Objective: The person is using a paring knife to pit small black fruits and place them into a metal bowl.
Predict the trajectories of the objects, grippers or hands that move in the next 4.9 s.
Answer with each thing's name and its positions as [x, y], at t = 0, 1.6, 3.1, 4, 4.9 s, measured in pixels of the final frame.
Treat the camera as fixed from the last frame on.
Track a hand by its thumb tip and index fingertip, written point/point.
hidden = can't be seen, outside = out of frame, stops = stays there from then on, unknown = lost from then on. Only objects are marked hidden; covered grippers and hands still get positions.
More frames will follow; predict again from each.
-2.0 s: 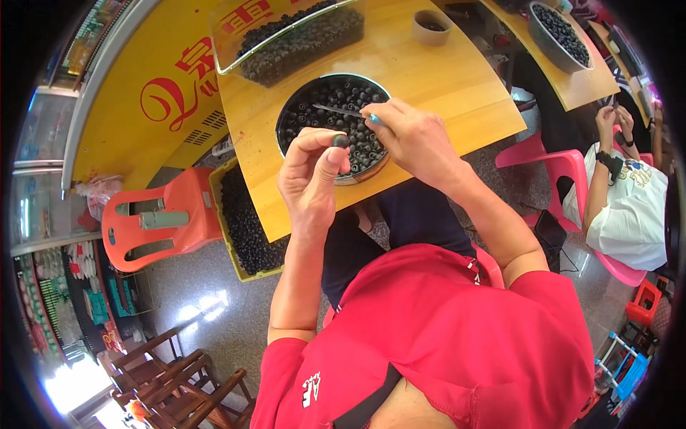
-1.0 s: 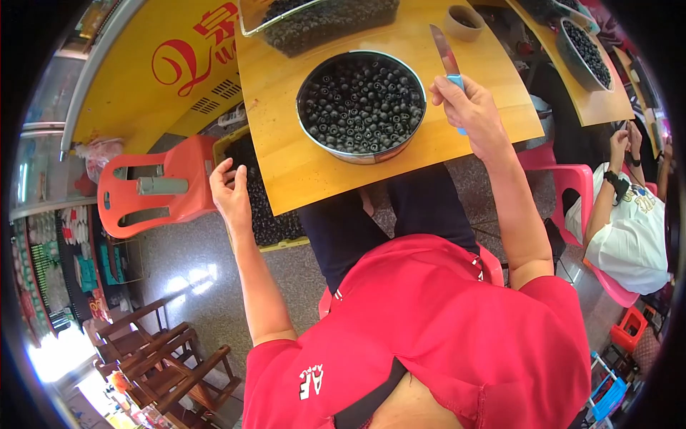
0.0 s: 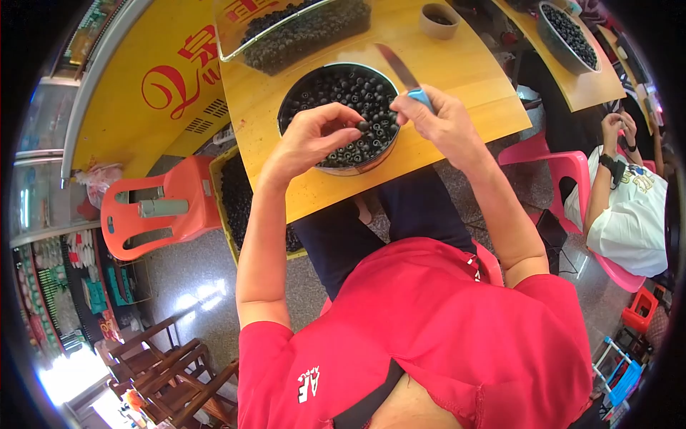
blue-handled paring knife: [413, 88] [362, 118] [441, 84] [437, 89] [378, 96]
left hand: [357, 135]/[361, 125] [344, 122]/[345, 116] [299, 142]/[300, 134] [364, 139]/[361, 129] [347, 131]/[348, 117]
right hand: [401, 101]/[396, 105] [373, 124]/[368, 111] [427, 92]/[422, 97] [423, 99]/[417, 105] [360, 116]/[356, 120]

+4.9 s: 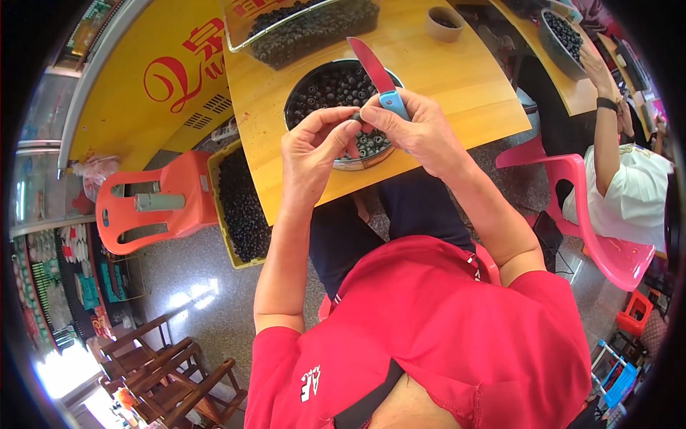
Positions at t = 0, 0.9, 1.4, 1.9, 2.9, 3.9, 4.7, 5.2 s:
blue-handled paring knife: [387, 91] [367, 99] [357, 119] [356, 115] [364, 103] [438, 87] [387, 84] [387, 84]
small black fruit: [357, 117] [345, 118] hidden hidden [343, 131] hidden hidden hidden
left hand: [355, 124]/[355, 111] [339, 124]/[343, 116] [336, 121]/[338, 121] [330, 121]/[329, 121] [336, 137]/[339, 124] [355, 123]/[353, 114] [352, 115]/[346, 99] [359, 119]/[350, 102]
right hand: [369, 110]/[364, 114] [364, 117]/[363, 115] [368, 125]/[366, 113] [369, 120]/[364, 109] [351, 118]/[349, 131] [426, 96]/[419, 103] [371, 102]/[364, 105] [368, 103]/[362, 105]

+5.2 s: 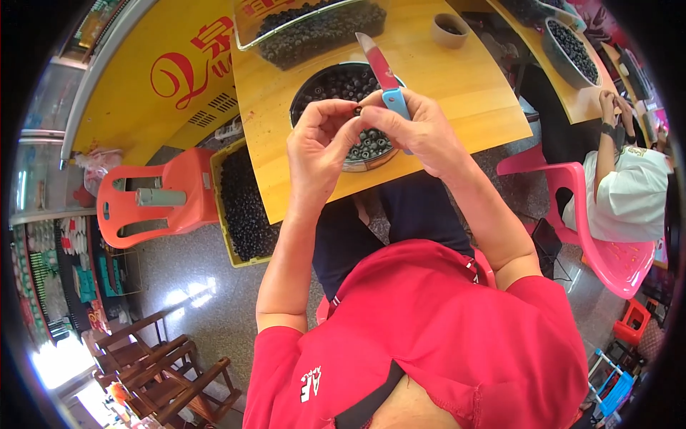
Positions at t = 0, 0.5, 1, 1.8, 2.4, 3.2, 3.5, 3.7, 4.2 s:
blue-handled paring knife: [390, 89] [469, 17] [477, 20] [406, 90] [394, 96] [394, 101] [373, 130] [374, 129] [384, 110]
small black fruit: hidden hidden hidden [371, 123] [370, 126] [368, 129] [365, 130] [362, 130] [356, 131]
left hand: [362, 122]/[354, 105] [358, 130]/[355, 114] [362, 123]/[359, 118] [373, 131]/[370, 117] [369, 129]/[363, 117] [367, 136]/[365, 126] [357, 134]/[357, 126] stops
right hand: [371, 107]/[365, 108] [449, 23]/[450, 24] [464, 22]/[462, 27] [387, 106]/[381, 104] [372, 112]/[370, 114] [379, 116]/[373, 118] [378, 133]/[376, 119] [381, 132]/[376, 120] [379, 124]/[380, 116]

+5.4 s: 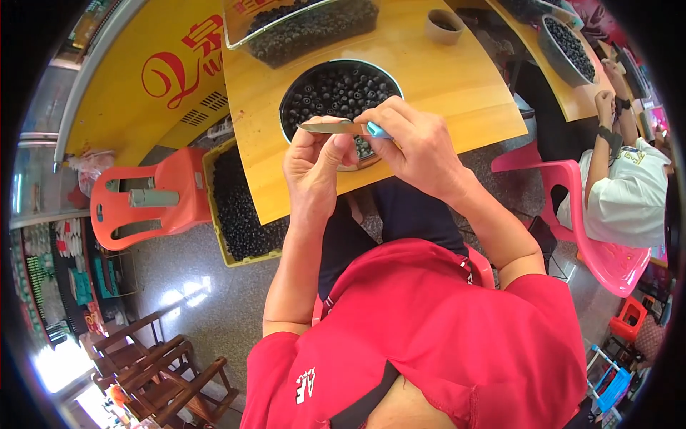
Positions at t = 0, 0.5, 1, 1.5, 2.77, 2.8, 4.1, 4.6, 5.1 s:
blue-handled paring knife: [361, 129] [370, 105] [369, 106] [443, 84] [416, 101] [413, 100] [395, 93] stops
left hand: [344, 133]/[346, 125] [335, 133]/[337, 121] [345, 140]/[342, 125] [235, 177]/[225, 170] [366, 121]/[364, 109] [366, 121]/[364, 108] [356, 127]/[357, 117] stops
right hand: [376, 131]/[369, 120] [373, 115]/[375, 104] [357, 123]/[362, 131] [429, 89]/[423, 94] [401, 115]/[395, 110] [394, 116]/[388, 110] [372, 117]/[371, 117] [377, 115]/[375, 114] [377, 109]/[373, 116]

